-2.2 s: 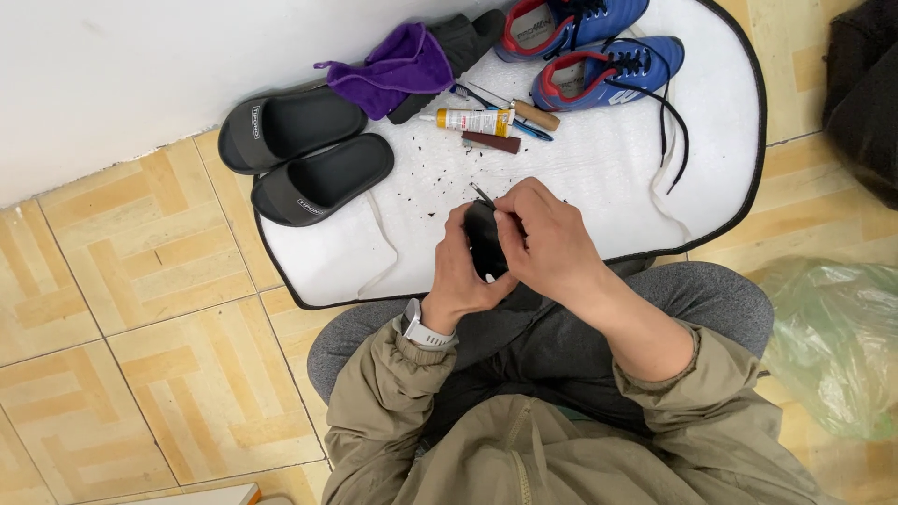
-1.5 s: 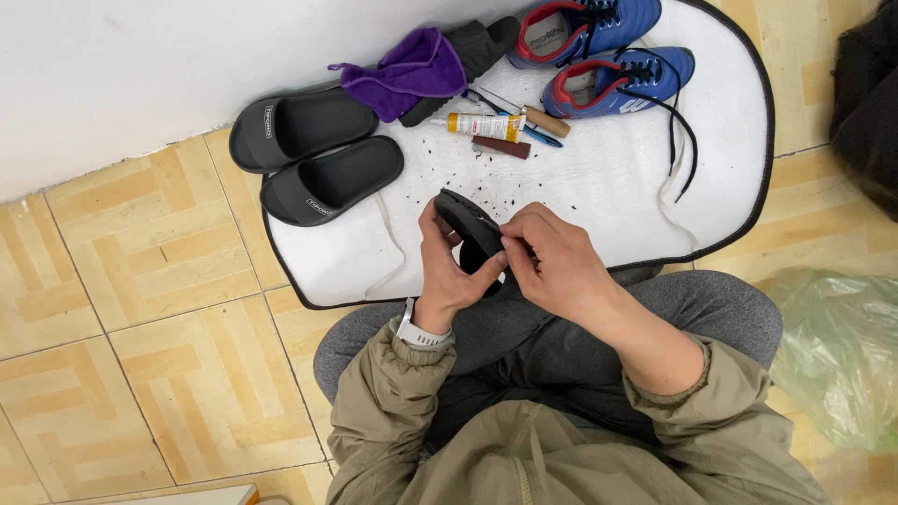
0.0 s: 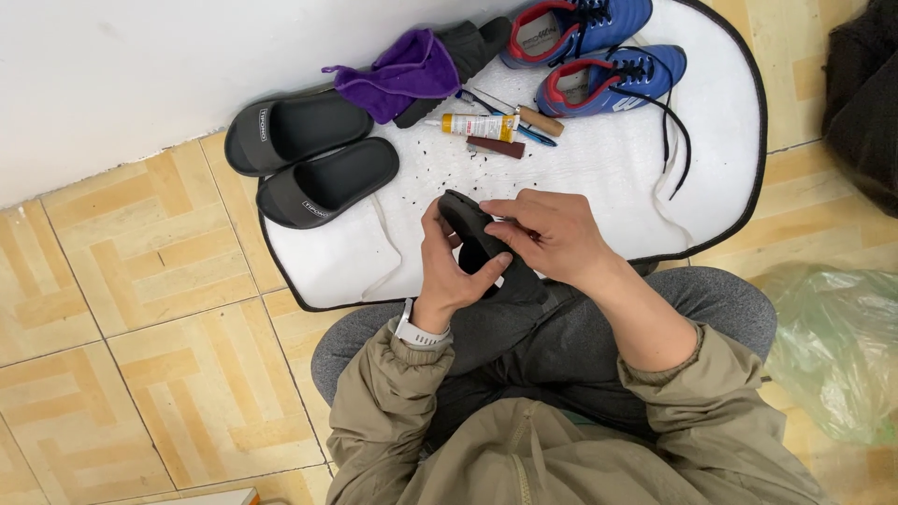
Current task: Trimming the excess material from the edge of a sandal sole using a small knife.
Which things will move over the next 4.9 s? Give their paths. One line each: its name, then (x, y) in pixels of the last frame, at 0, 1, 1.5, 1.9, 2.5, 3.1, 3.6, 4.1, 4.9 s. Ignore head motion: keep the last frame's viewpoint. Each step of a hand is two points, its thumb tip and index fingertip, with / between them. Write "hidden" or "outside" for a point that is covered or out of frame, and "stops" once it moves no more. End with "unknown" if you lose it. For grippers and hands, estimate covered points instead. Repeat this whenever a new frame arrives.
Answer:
black slide sandal with ribbed strap: (490, 248) (481, 240) (471, 238) (465, 240) (480, 249) (479, 246) (468, 250) (456, 246) (454, 246)
small knife with wooden handle: hidden hidden (486, 201) (481, 203) (509, 195) (527, 230) (511, 221) (484, 249) (488, 256)
left hand: (507, 258)/(448, 196) (500, 253)/(464, 198) (496, 253)/(463, 195) (488, 245)/(456, 192) (455, 232)/(437, 186) (444, 212)/(440, 184) (394, 212)/(425, 183) (390, 218)/(417, 197) (386, 224)/(411, 206)
right hand: (491, 221)/(486, 203) (485, 234)/(475, 208) (488, 216)/(473, 207) (474, 227)/(465, 214) (510, 195)/(507, 200) (515, 193)/(502, 189) (518, 233)/(509, 198) (507, 254)/(489, 248) (502, 259)/(503, 265)

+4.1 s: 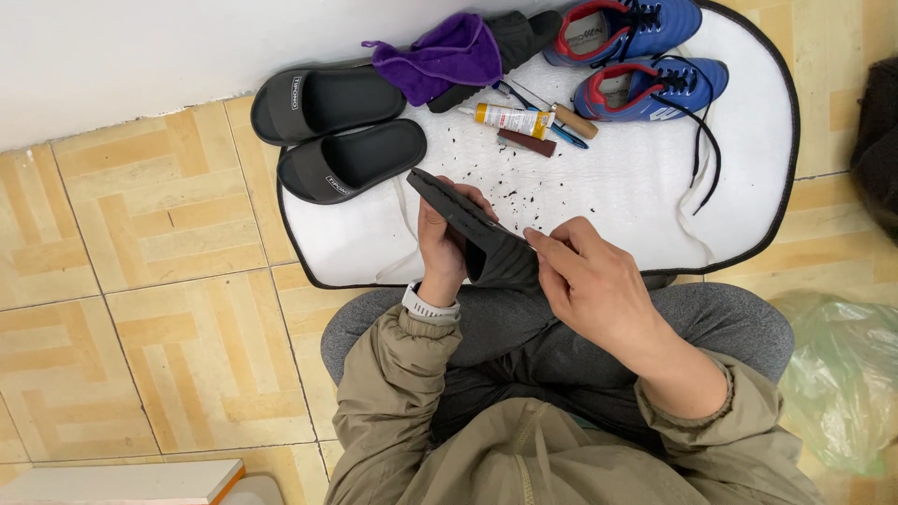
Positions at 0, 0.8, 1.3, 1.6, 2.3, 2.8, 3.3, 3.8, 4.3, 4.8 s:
small knife with wooden handle: (522, 240) (525, 247) (517, 234) (515, 235) (504, 248) (518, 241) (512, 235) (511, 235) (515, 234) (508, 241)
left hand: (423, 200)/(451, 182) (418, 206)/(444, 190) (428, 208)/(450, 189) (430, 210)/(451, 191) (417, 222)/(436, 195) (410, 216)/(431, 195) (417, 214)/(437, 194) (413, 208)/(438, 196) (425, 216)/(447, 201) (432, 220)/(451, 201)
right hand: (545, 247)/(527, 239) (539, 252)/(538, 258) (530, 240)/(531, 243) (526, 241)/(526, 239) (522, 256)/(516, 255) (535, 246)/(529, 248) (529, 239)/(525, 243) (528, 241)/(528, 249) (529, 238)/(527, 239) (526, 249)/(520, 243)

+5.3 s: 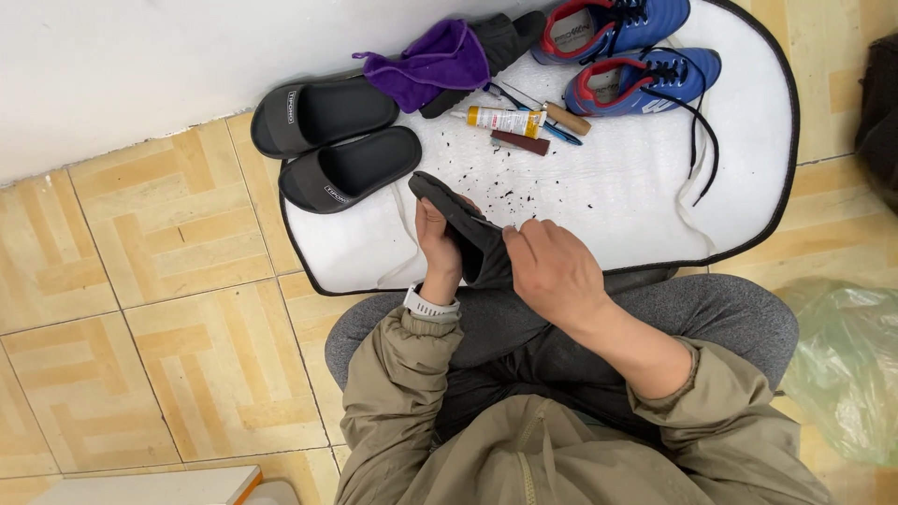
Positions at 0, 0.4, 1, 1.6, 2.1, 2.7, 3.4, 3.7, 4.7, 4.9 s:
black slide sandal with ribbed strap: (474, 234) (480, 236) (452, 238) (463, 246) (459, 238) (486, 247) (481, 244) (483, 238) (483, 245) (483, 237)
small knife with wooden handle: (498, 229) (506, 229) (509, 240) (506, 242) (499, 262) (525, 230) (519, 254) (522, 247) (531, 256) (522, 243)
left hand: (420, 204)/(444, 195) (426, 204)/(445, 192) (393, 230)/(406, 208) (414, 216)/(423, 203) (395, 222)/(407, 204) (434, 214)/(459, 204) (425, 212)/(449, 202) (417, 212)/(447, 203) (422, 215)/(450, 203) (427, 214)/(453, 204)
right hand: (513, 234)/(510, 230) (518, 230)/(517, 234) (501, 250)/(524, 226) (508, 247)/(520, 232) (489, 271)/(506, 257) (518, 239)/(529, 224) (524, 261)/(531, 257) (530, 256)/(538, 254) (530, 255)/(536, 255) (533, 243)/(539, 246)

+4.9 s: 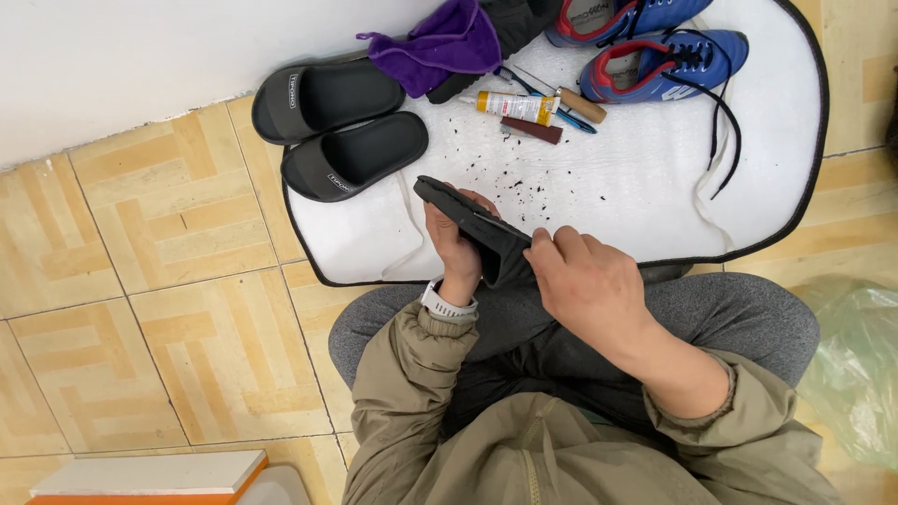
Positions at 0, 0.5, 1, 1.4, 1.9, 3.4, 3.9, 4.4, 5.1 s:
black slide sandal with ribbed strap: (485, 231) (483, 233) (485, 239) (474, 234) (471, 236) (462, 233) stops
small knife with wooden handle: (525, 238) (516, 237) (532, 243) (539, 252) (539, 250) (530, 254) (555, 266) (528, 257) (552, 263)
left hand: (428, 207)/(455, 197) (425, 201)/(457, 199) (431, 186)/(452, 190) (405, 197)/(427, 186) (409, 214)/(427, 192) (391, 221)/(411, 197) (387, 223)/(407, 200) (390, 224)/(408, 201) (395, 221)/(411, 201)
right hand: (536, 239)/(542, 242) (530, 241)/(532, 233) (553, 253)/(552, 243) (551, 259)/(562, 257) (536, 257)/(502, 231) (533, 265)/(495, 239) (559, 276)/(527, 254) (530, 263)/(489, 234) (556, 274)/(526, 253)

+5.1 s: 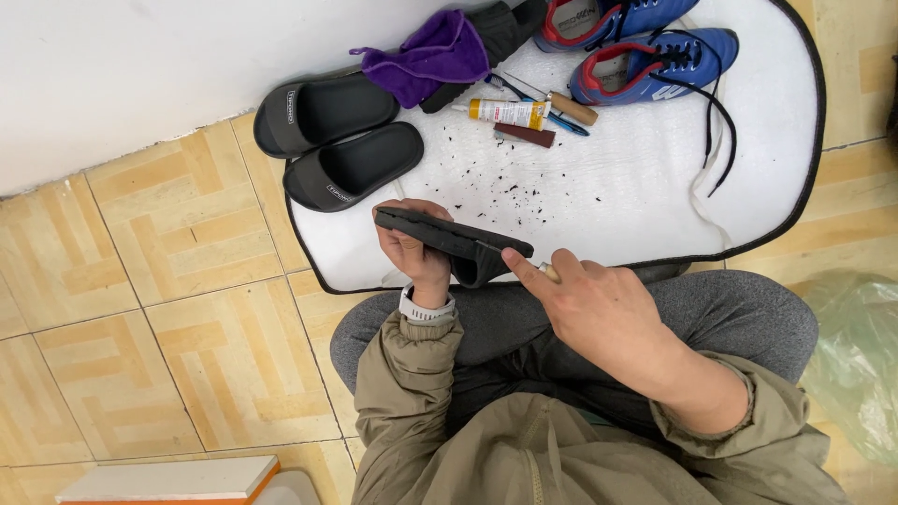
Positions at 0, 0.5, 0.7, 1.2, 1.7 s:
small knife with wooden handle: (543, 268) (522, 267) (541, 249) (461, 254) (480, 251)
right hand: (547, 279)/(518, 259) (555, 282)/(531, 257) (573, 273)/(547, 250) (507, 273)/(463, 248) (536, 295)/(493, 244)

